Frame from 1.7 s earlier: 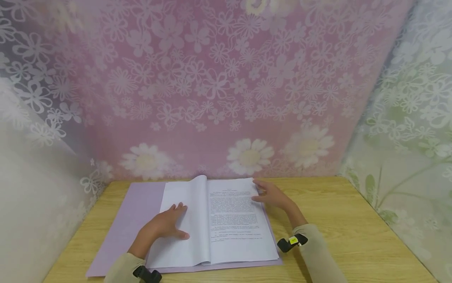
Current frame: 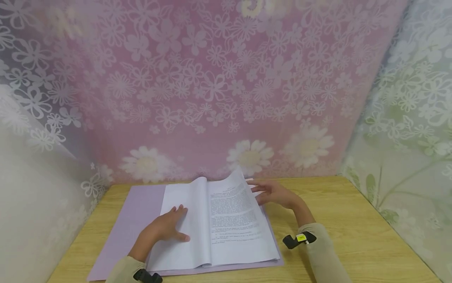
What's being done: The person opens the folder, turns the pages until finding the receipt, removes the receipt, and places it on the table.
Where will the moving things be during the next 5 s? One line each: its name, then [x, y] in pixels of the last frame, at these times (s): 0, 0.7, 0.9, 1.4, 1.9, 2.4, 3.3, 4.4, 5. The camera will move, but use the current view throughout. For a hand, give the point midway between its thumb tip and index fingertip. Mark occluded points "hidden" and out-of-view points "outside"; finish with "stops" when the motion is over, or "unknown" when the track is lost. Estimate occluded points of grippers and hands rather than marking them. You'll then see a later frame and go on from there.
white page with paragraphs of text: [236, 219] [233, 219] [231, 219] [225, 219] [221, 221] [209, 219] [192, 221] [184, 223] [184, 223]
left hand: [193, 222] [193, 222] [193, 221] [196, 215] [210, 209] [206, 206] [191, 213] [191, 218] [191, 219]
right hand: [255, 191] [240, 206] [237, 207] [231, 211] [225, 212] [220, 211] [213, 227] [234, 195] [256, 183]

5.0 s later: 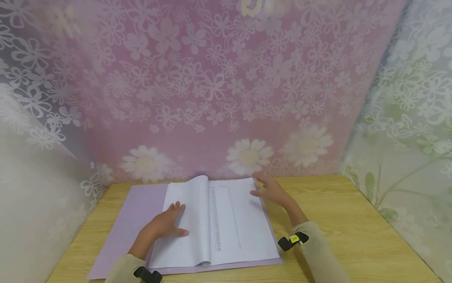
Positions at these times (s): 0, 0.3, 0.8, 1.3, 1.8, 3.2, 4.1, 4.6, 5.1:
white page with printed table: [239, 220] [239, 220] [239, 220] [234, 223] [232, 220] [227, 217] [214, 218] [207, 220] [198, 219]
right hand: [256, 182] [256, 182] [253, 181] [252, 181] [254, 174] [235, 209] [225, 212] [223, 213] [220, 210]

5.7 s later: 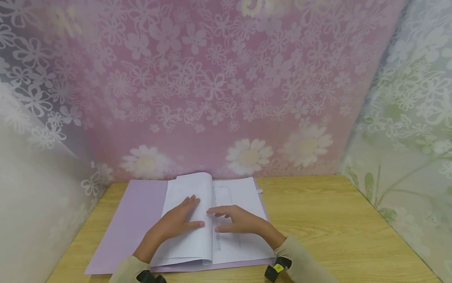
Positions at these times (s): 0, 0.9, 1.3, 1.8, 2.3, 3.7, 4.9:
left hand: [207, 210] [202, 218] stops
right hand: [216, 220] [215, 222] [234, 193] [256, 183] [256, 186] [254, 183] [245, 201]

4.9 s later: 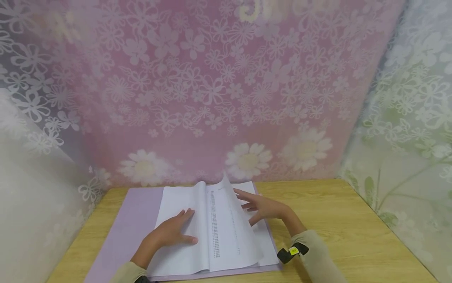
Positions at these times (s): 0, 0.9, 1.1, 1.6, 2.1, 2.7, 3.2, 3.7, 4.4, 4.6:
white page with printed table: [232, 222] [229, 222] [228, 221] [223, 220] [216, 223] [209, 223] [201, 222] [195, 222] [187, 224] [185, 224]
left hand: [200, 224] [200, 223] [200, 223] [200, 223] [196, 213] [201, 206] [202, 210] [201, 208] [206, 215] [205, 216]
right hand: [244, 206] [238, 208] [236, 208] [234, 214] [231, 217] [228, 220] [222, 218] [219, 221] [214, 228] [217, 220]

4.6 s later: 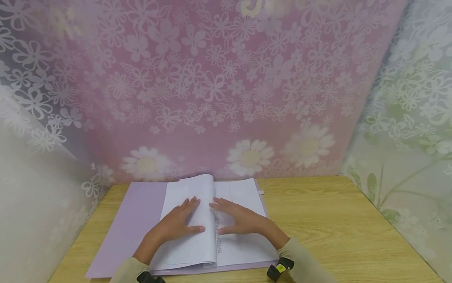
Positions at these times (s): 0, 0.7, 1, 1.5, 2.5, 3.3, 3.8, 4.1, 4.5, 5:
white page with printed table: [240, 221] [240, 221] [240, 221] [239, 221] [239, 221] [239, 221] [239, 220] [238, 220] [235, 220] [231, 219]
left hand: [207, 212] [197, 219] stops
right hand: [219, 217] [256, 186] [257, 189] [257, 191] [256, 192] [256, 190] [259, 183] [258, 193] [253, 199] [243, 205]

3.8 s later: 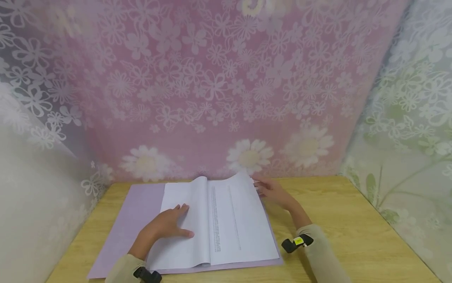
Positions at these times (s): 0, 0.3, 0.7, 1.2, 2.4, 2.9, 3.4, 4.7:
white page with printed table: [238, 219] [237, 219] [235, 219] [231, 219] [214, 217] [208, 218] [198, 219] [184, 223]
left hand: [195, 219] [196, 219] [195, 218] [196, 215] [208, 198] [205, 203] [204, 204] [202, 214]
right hand: [259, 183] [257, 192] [252, 198] [243, 204] [228, 215] [226, 207] [221, 209] [231, 197]

